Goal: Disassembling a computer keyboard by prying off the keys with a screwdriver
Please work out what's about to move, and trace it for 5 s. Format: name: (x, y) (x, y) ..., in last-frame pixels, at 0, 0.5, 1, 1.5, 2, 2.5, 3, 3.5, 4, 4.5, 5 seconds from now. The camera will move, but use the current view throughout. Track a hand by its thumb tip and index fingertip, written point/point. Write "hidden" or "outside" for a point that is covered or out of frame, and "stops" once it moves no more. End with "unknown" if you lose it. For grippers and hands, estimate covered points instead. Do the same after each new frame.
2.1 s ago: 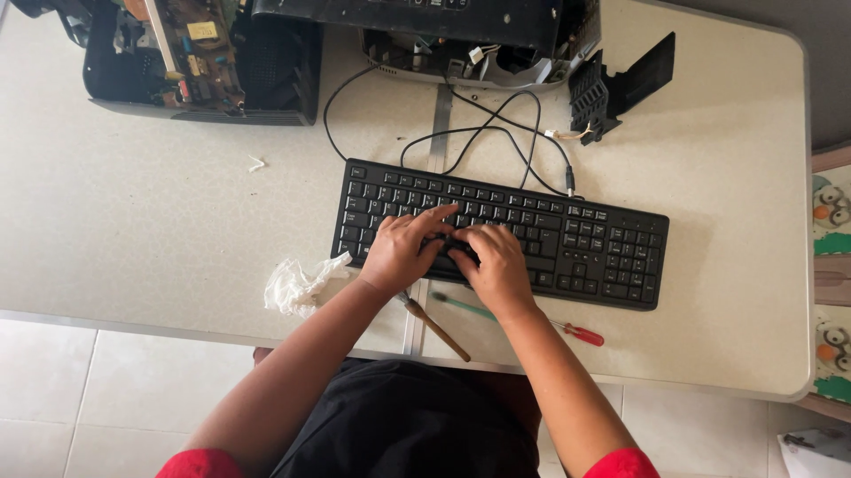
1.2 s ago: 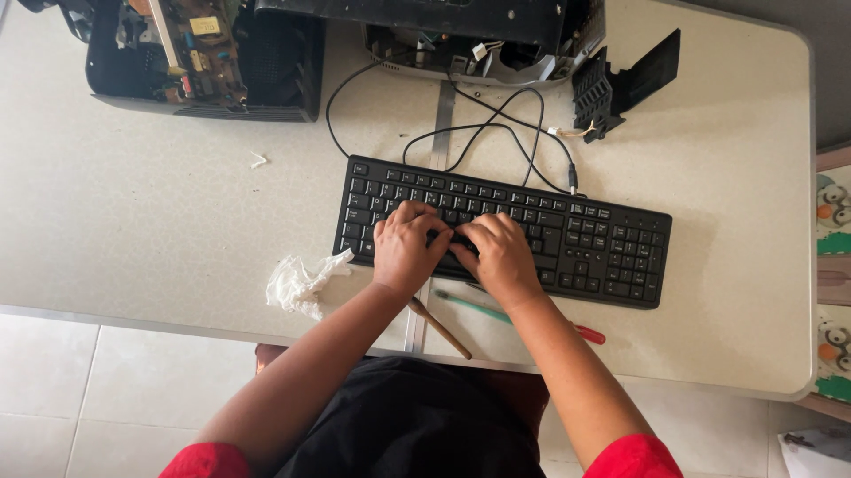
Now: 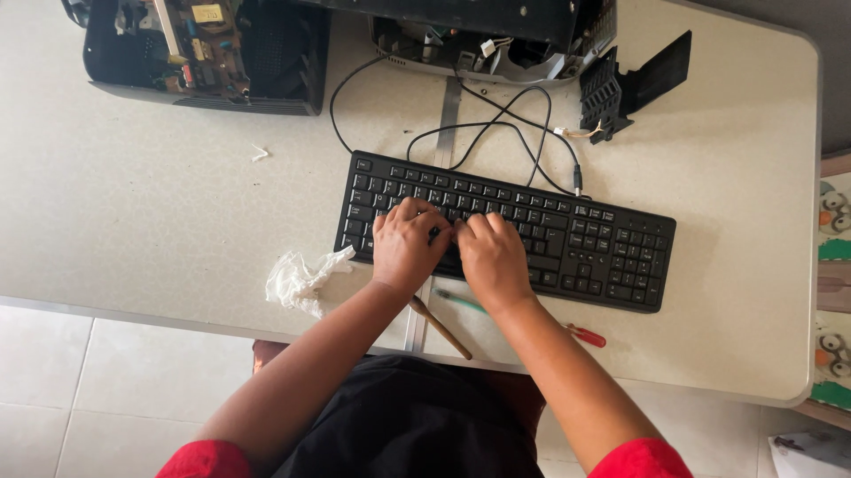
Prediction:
left hand: (450, 233)/(443, 232) (451, 232)/(446, 229) (451, 228)/(446, 227) (452, 223)/(448, 225) (446, 233)/(443, 225) (451, 238)/(449, 223) stops
right hand: (461, 231)/(462, 234) (459, 233)/(463, 225) (461, 234)/(460, 222) (458, 236)/(460, 214) (461, 237)/(458, 225) (461, 235)/(456, 228) (465, 234)/(460, 226) (466, 232)/(465, 226) (474, 237)/(466, 226) (474, 238)/(465, 225) (464, 242)/(462, 232)

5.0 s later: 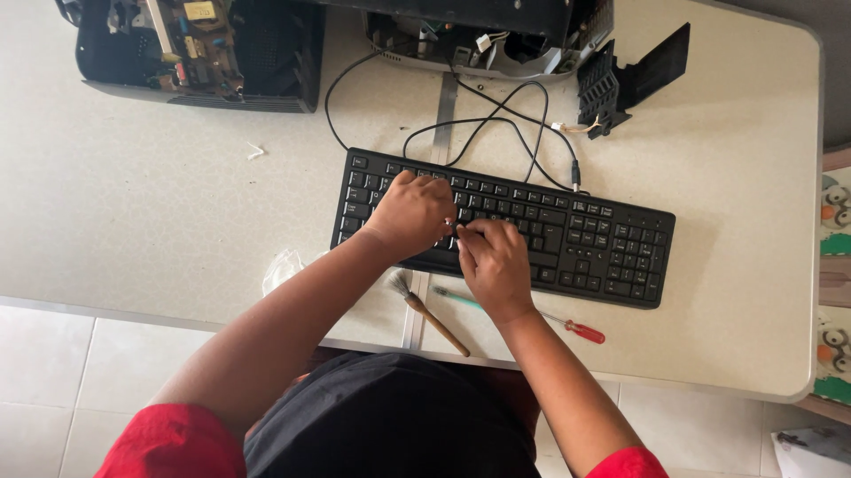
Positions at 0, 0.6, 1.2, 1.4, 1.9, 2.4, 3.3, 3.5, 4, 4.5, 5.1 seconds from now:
red-handled screwdriver: (556, 320) (556, 320) (556, 320) (556, 320) (556, 320) (556, 320) (540, 299) (541, 286) (534, 278) (542, 276) (531, 281)
left hand: (448, 233)/(446, 217) (446, 229)/(450, 231) (447, 226)/(448, 229) (439, 252)/(436, 225) (438, 252)/(437, 227) (438, 256)/(438, 229) (444, 259)/(453, 245) stops
right hand: (461, 239)/(459, 230) (460, 240)/(459, 238) (465, 252)/(457, 241) (483, 249)/(463, 223) (473, 242)/(452, 225) (480, 253)/(456, 231) (526, 297)/(516, 285) (521, 282)/(497, 266) (509, 267)/(486, 256) (524, 270)/(492, 254) (516, 277)/(485, 253)

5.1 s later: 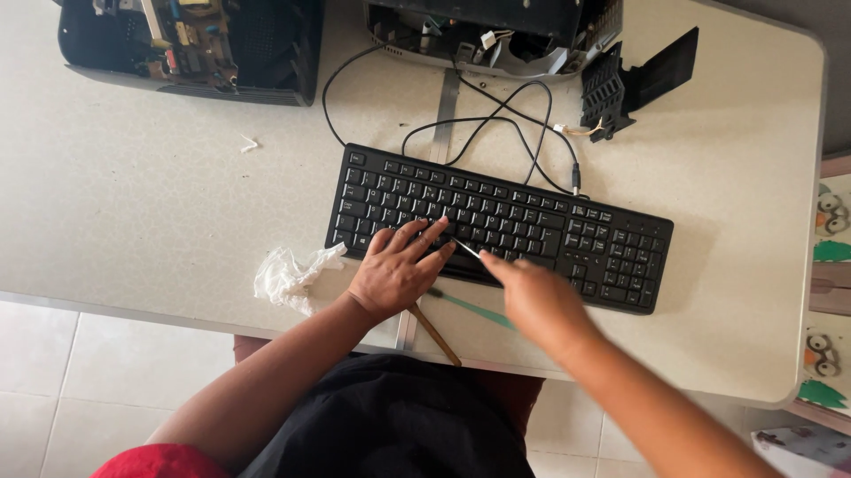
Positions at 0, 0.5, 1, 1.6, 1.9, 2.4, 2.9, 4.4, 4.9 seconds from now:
red-handled screwdriver: (529, 288) (539, 292) (535, 292) (545, 265) (547, 256) (546, 203) (547, 181) (554, 216) (560, 265)
left hand: (442, 260)/(451, 247) (442, 261)/(452, 248) (441, 260)/(451, 249) (444, 259)/(448, 236) (444, 256)/(450, 232) (443, 256)/(450, 232) (449, 257)/(451, 221) (453, 243)/(451, 208) (442, 256)/(448, 241)
right hand: (514, 283)/(484, 258) (520, 290)/(487, 262) (516, 285)/(483, 253) (513, 259)/(499, 246) (507, 249)/(492, 237) (498, 217)/(498, 222) (502, 192)/(493, 208) (511, 225)/(515, 220) (510, 260)/(496, 250)

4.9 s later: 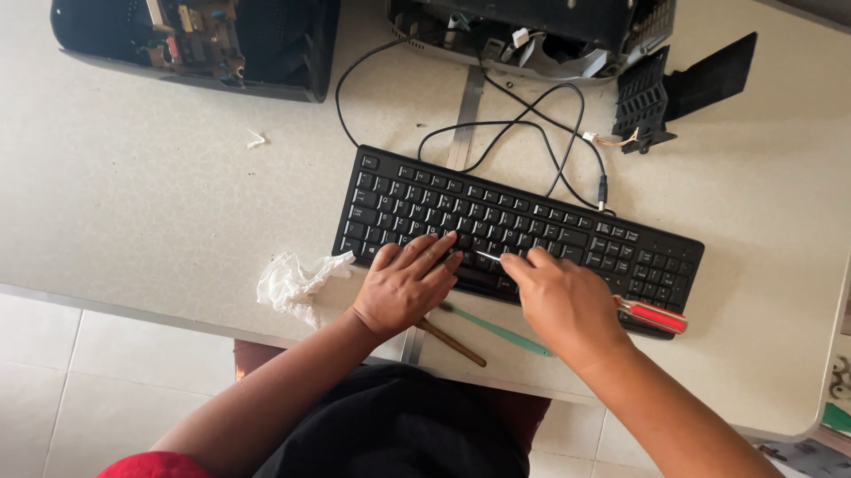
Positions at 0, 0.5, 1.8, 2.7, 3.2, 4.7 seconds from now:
red-handled screwdriver: (581, 289) (561, 281) (559, 289) (562, 239) (552, 180) (586, 346)
left hand: (455, 274)/(462, 257) (453, 273)/(464, 260) (452, 279)/(464, 248) stops
right hand: (527, 279)/(512, 267) (504, 266)/(498, 272) (517, 269)/(500, 250) (493, 241)/(491, 244) (496, 219)/(508, 216) (542, 325)/(538, 314)

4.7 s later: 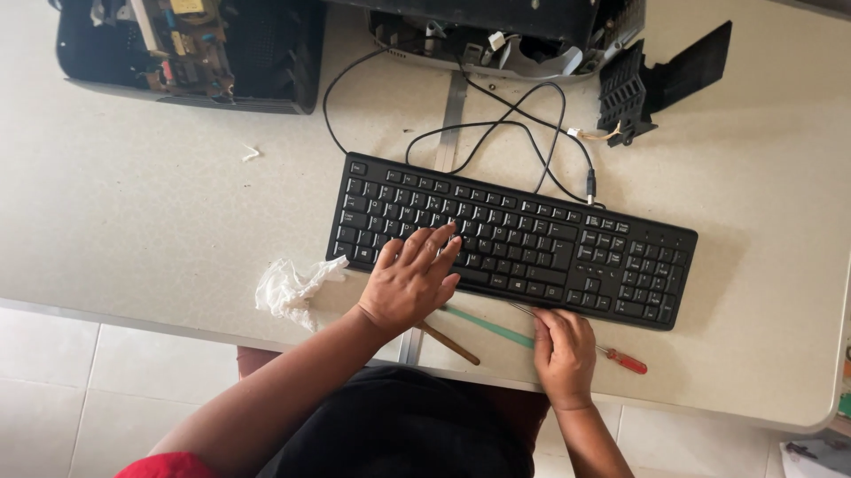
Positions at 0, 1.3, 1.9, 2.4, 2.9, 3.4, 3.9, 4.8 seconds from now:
red-handled screwdriver: (585, 340) (530, 294) (516, 289) (557, 319) (555, 301) (555, 290) (508, 304) (565, 260)
wooden-handled brush: (445, 341) (445, 341) (447, 327) (464, 327) stops
left hand: (457, 273)/(459, 240) (441, 271)/(441, 233) (427, 287)/(429, 248) (454, 289)/(462, 254) (456, 290)/(460, 257) (457, 292)/(461, 258) (454, 292)/(461, 258) (448, 256)/(452, 234)
right hand: (540, 321)/(535, 310) (485, 274)/(470, 244) (470, 268)/(458, 237) (500, 274)/(515, 276) (490, 266)/(482, 259) (489, 261)/(479, 255) (486, 274)/(484, 263) (484, 249)/(489, 260)

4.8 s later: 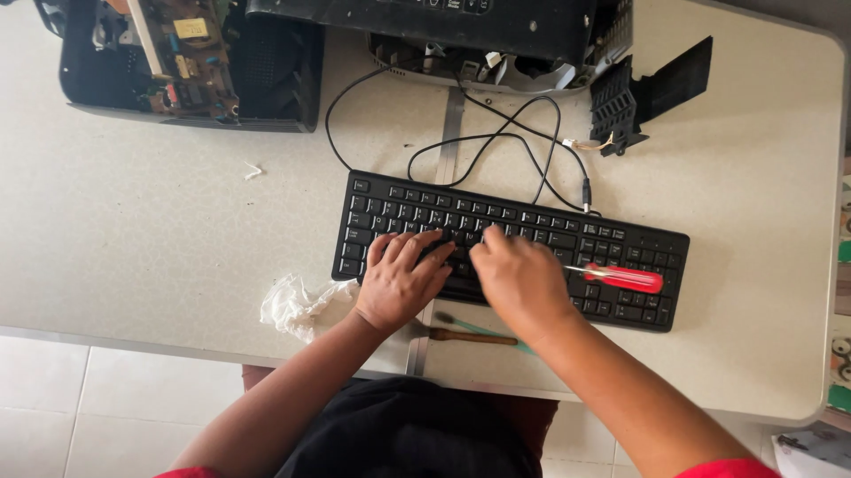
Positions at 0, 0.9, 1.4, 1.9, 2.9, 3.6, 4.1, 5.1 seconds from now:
red-handled screwdriver: (564, 267) (552, 196) (524, 168) (602, 227) (491, 376) (567, 309) (514, 324) (554, 318)
left hand: (450, 267)/(453, 246) (454, 259)/(450, 239) (458, 253)/(449, 236) (458, 263)/(466, 248) (445, 293)/(454, 277) (467, 266)/(469, 243) stops
right hand: (484, 258)/(490, 269) (477, 239)/(487, 240) (469, 209)/(440, 195) (538, 223)/(525, 208) (492, 377)/(483, 345) (538, 300)/(505, 272) (507, 314)/(491, 279) (524, 305)/(498, 279)

